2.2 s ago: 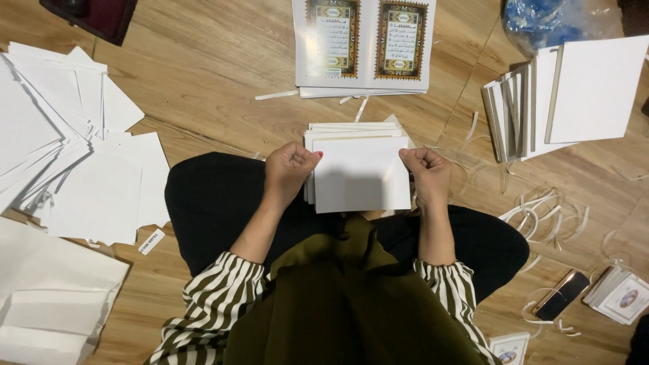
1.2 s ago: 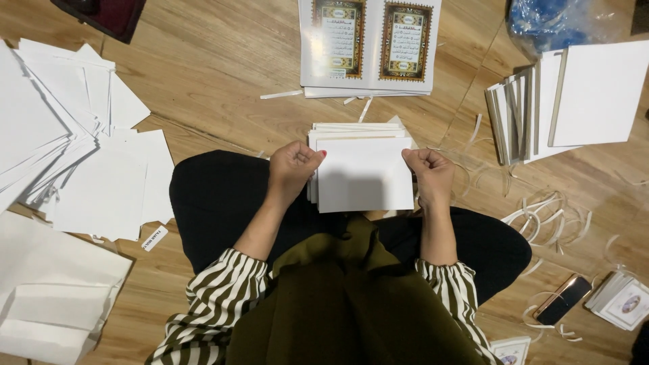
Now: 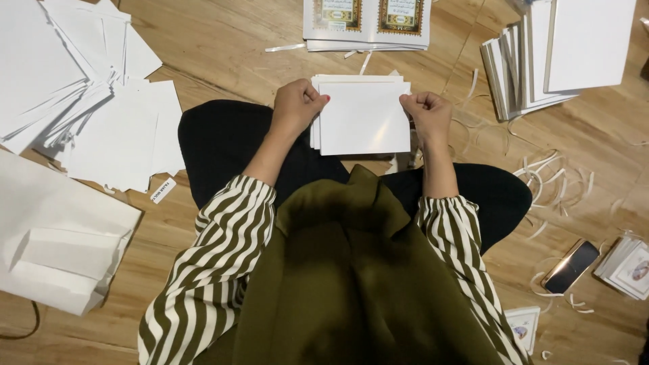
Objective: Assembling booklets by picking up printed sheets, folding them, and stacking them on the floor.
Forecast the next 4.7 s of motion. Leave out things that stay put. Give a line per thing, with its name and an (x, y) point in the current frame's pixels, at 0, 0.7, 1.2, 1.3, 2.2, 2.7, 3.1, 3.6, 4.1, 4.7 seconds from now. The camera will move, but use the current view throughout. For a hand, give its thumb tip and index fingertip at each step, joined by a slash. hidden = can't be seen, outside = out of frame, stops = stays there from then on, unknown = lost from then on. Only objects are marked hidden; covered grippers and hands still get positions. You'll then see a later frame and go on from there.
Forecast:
white folded paper sheet: (364, 119) (356, 115) (354, 108) (354, 106) (353, 96) (363, 108) (417, 69) (601, 17) stops
left hand: (324, 98)/(315, 101) (347, 121)/(349, 89) (346, 119)/(343, 75) (341, 120)/(334, 74) (338, 116)/(314, 64) (339, 124)/(312, 124) (346, 105)/(329, 118) (344, 103)/(332, 109) (360, 125)/(346, 126) (408, 150)/(381, 143)
right hand: (403, 98)/(409, 102) (371, 112)/(370, 93) (373, 107)/(383, 74) (382, 103)/(395, 71) (392, 97)/(419, 68) (381, 140)/(381, 134) (481, 104)/(489, 86) outside (445, 118)/(454, 117) (435, 128)/(443, 126)

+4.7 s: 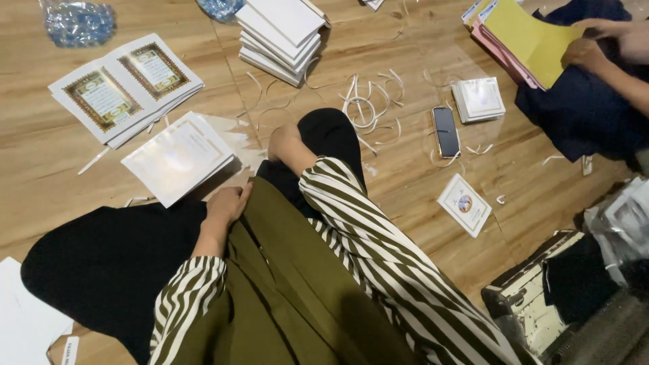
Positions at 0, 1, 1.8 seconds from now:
left hand: (252, 181)/(242, 192) (236, 194)/(229, 208) (67, 204)/(79, 195)
right hand: (274, 151)/(280, 144) (259, 145)/(268, 142) (191, 161)/(193, 154)

